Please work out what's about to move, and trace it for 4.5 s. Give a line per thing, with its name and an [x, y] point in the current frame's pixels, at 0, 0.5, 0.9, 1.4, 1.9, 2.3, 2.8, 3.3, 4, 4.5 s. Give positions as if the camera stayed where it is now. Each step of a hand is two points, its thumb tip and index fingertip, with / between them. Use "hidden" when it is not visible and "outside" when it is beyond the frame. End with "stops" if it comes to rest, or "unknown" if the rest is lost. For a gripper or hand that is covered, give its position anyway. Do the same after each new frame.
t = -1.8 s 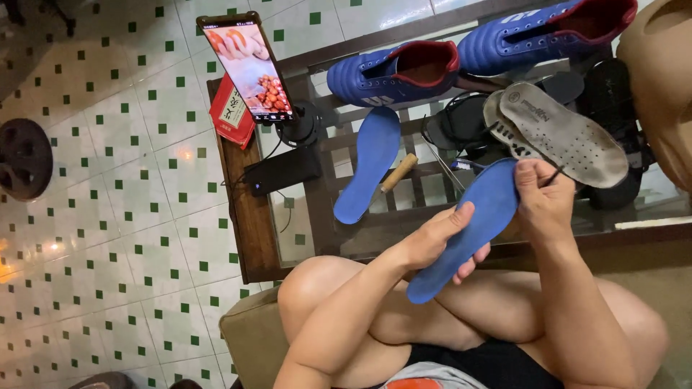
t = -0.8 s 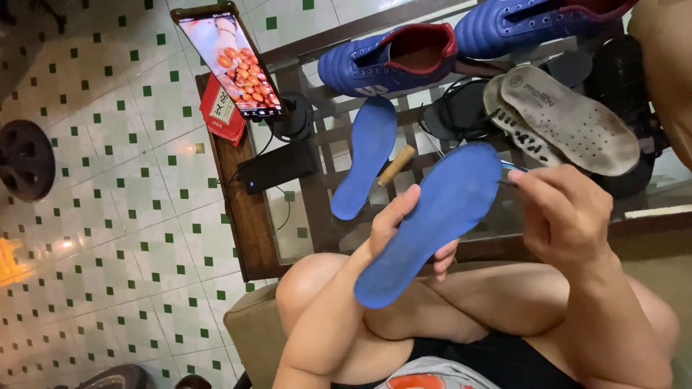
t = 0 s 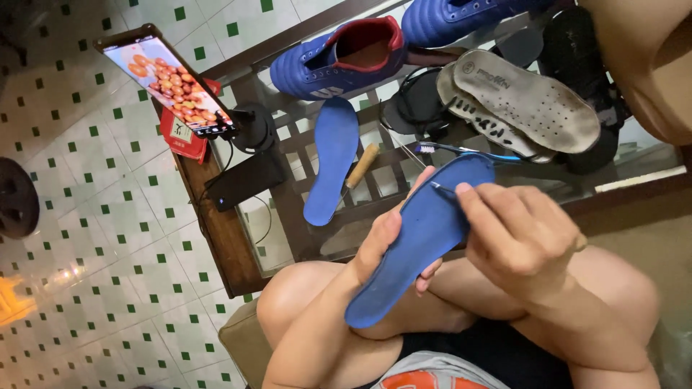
wooden-handled flat chisel: [481, 207] [474, 211] [473, 201] [469, 209] [461, 219] [467, 211] [488, 195] [467, 214] [489, 191] [537, 187]
left hand: [397, 214]/[428, 168] [400, 211]/[431, 165] [403, 214]/[432, 167] [402, 214]/[432, 166] [402, 213]/[433, 167] [404, 215]/[434, 168] [408, 217]/[440, 170] [403, 215]/[435, 168] [407, 218]/[436, 171] [395, 206]/[438, 185]
right hand: [486, 210]/[461, 188] [441, 250]/[454, 197] [471, 211]/[461, 188] [485, 212]/[454, 195] [456, 231]/[446, 207] [484, 215]/[457, 197] [509, 199]/[474, 182] [477, 223]/[454, 200] [509, 193]/[477, 182] [554, 185]/[506, 176]

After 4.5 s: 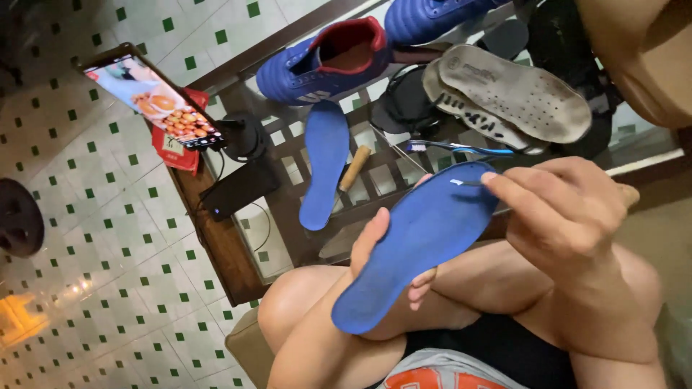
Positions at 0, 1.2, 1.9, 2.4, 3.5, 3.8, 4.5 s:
wooden-handled flat chisel: [519, 187] [537, 181] [527, 185] [525, 187] [529, 188] stops
left hand: [383, 211]/[426, 186] [407, 210]/[452, 194] [409, 207]/[453, 190] [409, 205]/[452, 188] [412, 208]/[457, 192] [412, 205]/[452, 186] [414, 205]/[462, 198]
right hand: [536, 183]/[489, 177] [530, 175]/[486, 181] [514, 179]/[473, 187] [517, 179]/[471, 187] [515, 182]/[473, 188] [505, 186]/[472, 187] [523, 177]/[482, 180]

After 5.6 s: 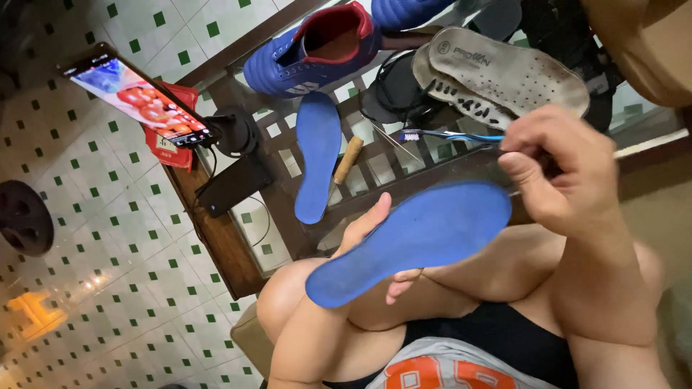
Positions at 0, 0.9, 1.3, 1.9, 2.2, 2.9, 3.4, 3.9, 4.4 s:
blue insole: [409, 240] [322, 211] [355, 223] [361, 215] [362, 214] [363, 215] [371, 217] [383, 219] [399, 219]
wooden-handled flat chisel: [541, 162] [475, 223] [465, 218] [435, 226] [439, 225] [430, 221] [433, 220] [429, 216] [437, 212]
left hand: [384, 196]/[419, 269] [345, 224]/[350, 189] [369, 222]/[388, 200] [377, 231]/[388, 197] [380, 228]/[372, 242] [386, 227]/[372, 244] [391, 227]/[385, 238] [404, 232]/[391, 246] [418, 235]/[413, 248]
right hand: [504, 150]/[512, 156] [419, 274]/[438, 171] [455, 220]/[431, 198] [414, 227]/[404, 218] [427, 230]/[406, 206] [427, 217]/[423, 222] [436, 219]/[428, 221] [437, 214]/[423, 211] [440, 210]/[430, 204]

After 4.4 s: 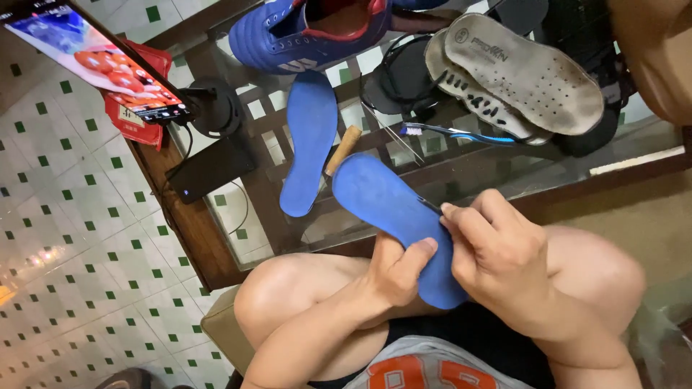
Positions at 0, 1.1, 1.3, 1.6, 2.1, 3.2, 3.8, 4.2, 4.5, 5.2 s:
blue insole: [409, 221] [447, 256] [443, 258] [424, 215] [417, 191] [421, 184] [423, 176] [389, 203] [375, 197] [393, 264]
wooden-handled flat chisel: [448, 215] [469, 149] [467, 150] stops
left hand: [429, 240]/[422, 254] [478, 284]/[483, 271] [490, 284]/[482, 258] [440, 236]/[430, 231] [275, 144]/[210, 132] [295, 158]/[284, 128] [291, 149]/[283, 121] [394, 216]/[389, 223] [368, 189]/[374, 217] [406, 262]/[423, 284]
right hand: [456, 215]/[446, 208] [412, 148]/[413, 147] [426, 143]/[420, 139] [437, 182]/[427, 182] [422, 195]/[419, 185] [429, 187]/[427, 173] [429, 185]/[427, 169] [419, 177]/[408, 193] [407, 161]/[394, 188] [458, 79]/[431, 112]

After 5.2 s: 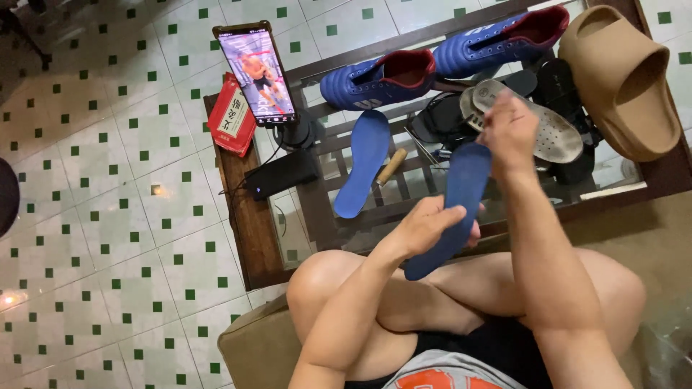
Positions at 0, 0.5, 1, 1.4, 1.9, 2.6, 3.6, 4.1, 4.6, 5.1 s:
blue insole: [455, 213] [467, 245] [419, 208] [411, 193] [426, 188] [432, 194] [444, 202] stops
wooden-handled awl: [389, 169] [386, 174] [460, 142] [488, 152] [482, 181] [467, 174] [487, 167] [484, 175] [493, 161] [496, 156]
left hand: [467, 207]/[478, 229] [491, 225]/[497, 243] [404, 166]/[458, 183] [375, 155]/[433, 144] [391, 152]/[445, 142] [406, 163]/[455, 189] [434, 160]/[447, 138] [436, 160]/[451, 142] [434, 161]/[451, 144] [431, 161]/[458, 161]
right hand: [496, 98]/[477, 121] [400, 172]/[387, 156] [467, 167]/[462, 141] [497, 162]/[480, 151] [482, 194]/[467, 175] [468, 193]/[458, 174] [501, 171]/[477, 155] [504, 177]/[478, 159] stops

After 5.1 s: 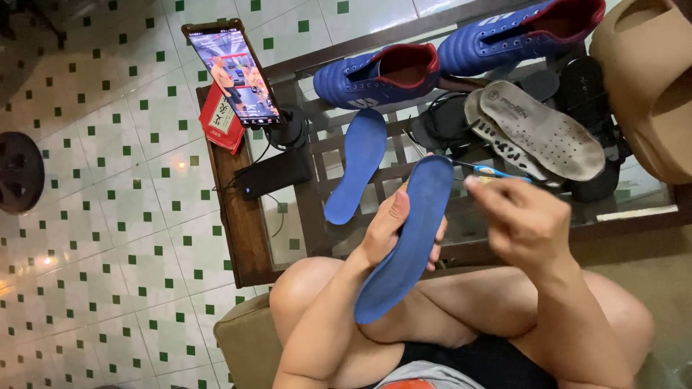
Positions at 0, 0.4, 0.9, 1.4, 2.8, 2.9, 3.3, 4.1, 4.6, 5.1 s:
blue insole: [414, 239] [413, 240] [413, 240] [408, 242] [387, 223] [387, 220] [382, 221] [388, 239] [412, 244] [399, 229]
wooden-handled flat chisel: [484, 182] [484, 182] [484, 182] [484, 182] [492, 186] [493, 185] [507, 158] [483, 204] [500, 190] [497, 193]
wooden-handled awl: [479, 190] [480, 193] [491, 187] [498, 177] [444, 199] stops
left hand: [403, 192]/[441, 186] [401, 190]/[436, 168] [403, 188]/[445, 207] [404, 187]/[447, 222] [355, 178]/[403, 197] [350, 178]/[402, 195] [344, 176]/[398, 196] [388, 179]/[419, 228] [408, 187]/[450, 233] [380, 176]/[423, 201]
right hand: [496, 205]/[466, 190] [491, 202]/[466, 192] [495, 184]/[482, 185] [520, 166]/[485, 174] [446, 169]/[445, 164] [454, 166]/[449, 165] [499, 154]/[491, 151] [473, 195]/[460, 204] [490, 195]/[483, 186] [446, 181]/[447, 178]

